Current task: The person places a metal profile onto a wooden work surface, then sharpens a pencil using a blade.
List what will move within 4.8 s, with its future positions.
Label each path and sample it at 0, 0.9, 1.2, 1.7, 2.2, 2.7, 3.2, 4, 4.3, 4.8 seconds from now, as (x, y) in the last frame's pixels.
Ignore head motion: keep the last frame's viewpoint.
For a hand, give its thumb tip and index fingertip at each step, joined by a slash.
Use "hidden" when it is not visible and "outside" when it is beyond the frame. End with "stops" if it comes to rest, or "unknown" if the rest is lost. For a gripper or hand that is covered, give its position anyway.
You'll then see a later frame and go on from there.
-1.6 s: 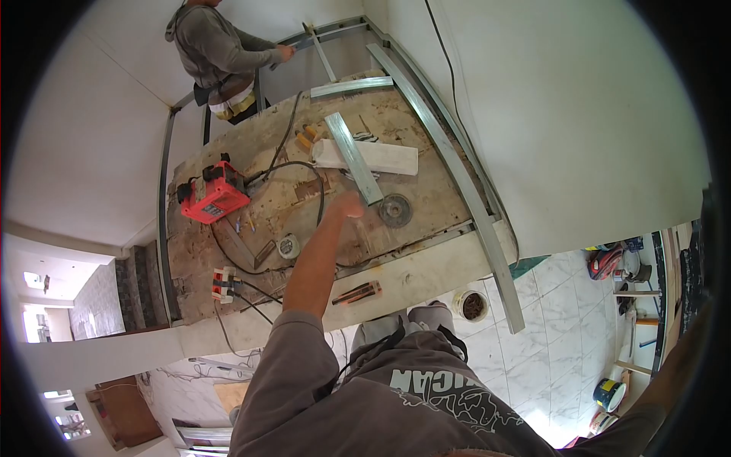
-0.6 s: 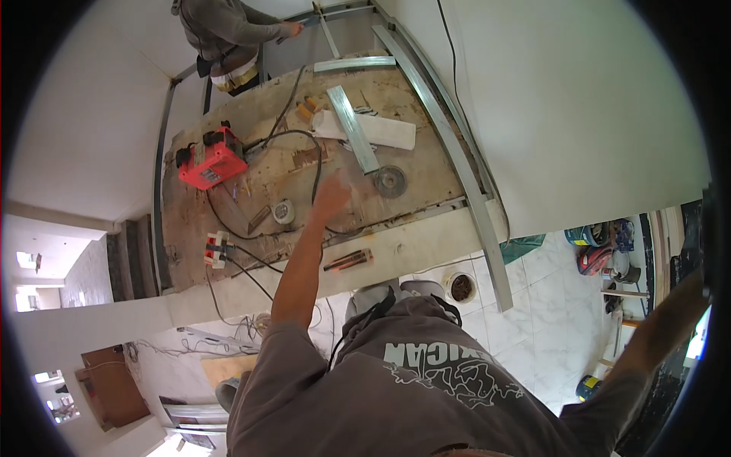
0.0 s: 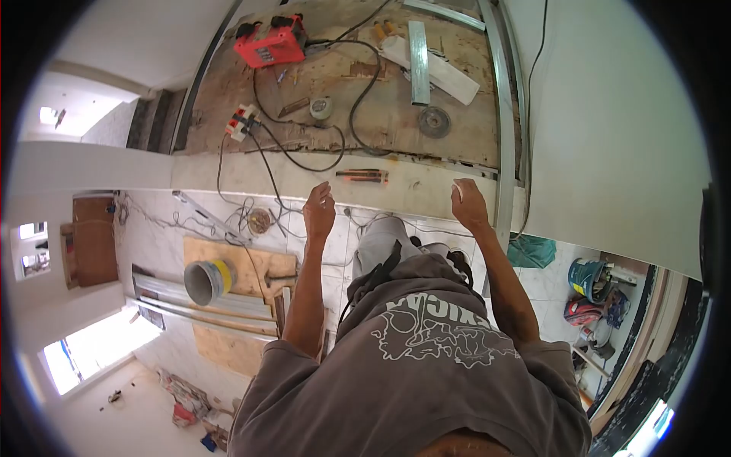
orange and black utility knife: (362, 175) (362, 175) (367, 177) (388, 191) (385, 181) (381, 169) (376, 176) (381, 172) (402, 175) (405, 159)
short yellow pencil: (294, 82) (294, 82) (294, 82) (294, 82) (294, 82) (294, 82) (294, 82) (294, 82) (299, 81) (311, 80)
left hand: (328, 195)/(326, 183) (363, 191)/(362, 173) (360, 184)/(365, 171) (376, 197)/(381, 184) (368, 166)/(371, 167) (356, 148)/(362, 157) (351, 154)/(357, 162) (297, 83)/(293, 86) (298, 80)/(288, 77) (310, 81)/(310, 80)
right hand: (455, 187)/(457, 180) (449, 215)/(454, 206) (431, 203)/(435, 194) (391, 199)/(396, 191) (398, 191)/(396, 190) (392, 180)/(388, 180) (387, 184)/(385, 186) (389, 181)/(382, 187) (407, 184)/(400, 186) (405, 170)/(400, 166)

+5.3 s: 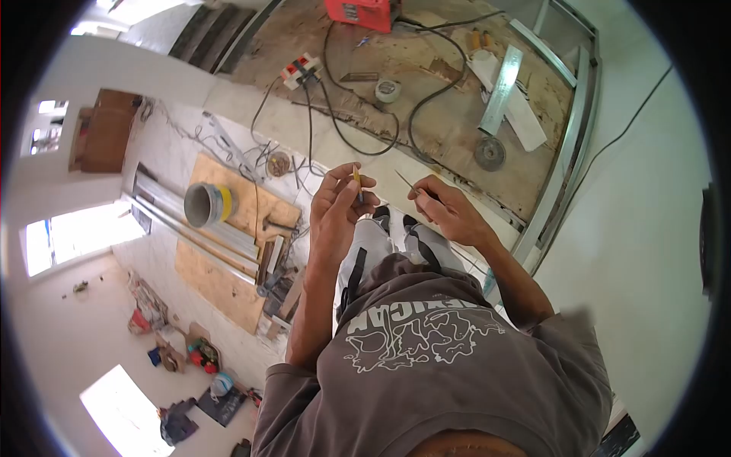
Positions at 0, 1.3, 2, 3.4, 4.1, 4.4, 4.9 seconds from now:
orange and black utility knife: (420, 192) (291, 262) (297, 245) (284, 241) stops
short yellow pencil: (358, 182) (275, 261) (279, 245) (267, 243) stops
left hand: (353, 182)/(357, 167) (283, 273)/(286, 250) (290, 254)/(292, 236) (277, 250)/(279, 232) (269, 251)/(280, 243) stops
right hand: (420, 197)/(414, 198) (294, 273)/(303, 258) (304, 251)/(309, 230) (290, 248)/(295, 226) stops

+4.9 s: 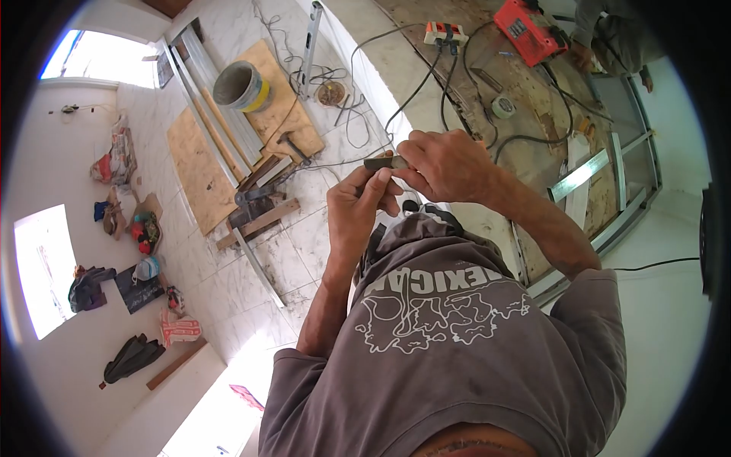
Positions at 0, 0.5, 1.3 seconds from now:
left hand: (383, 168)/(392, 167) (387, 175)/(390, 156) (396, 174)/(395, 153)

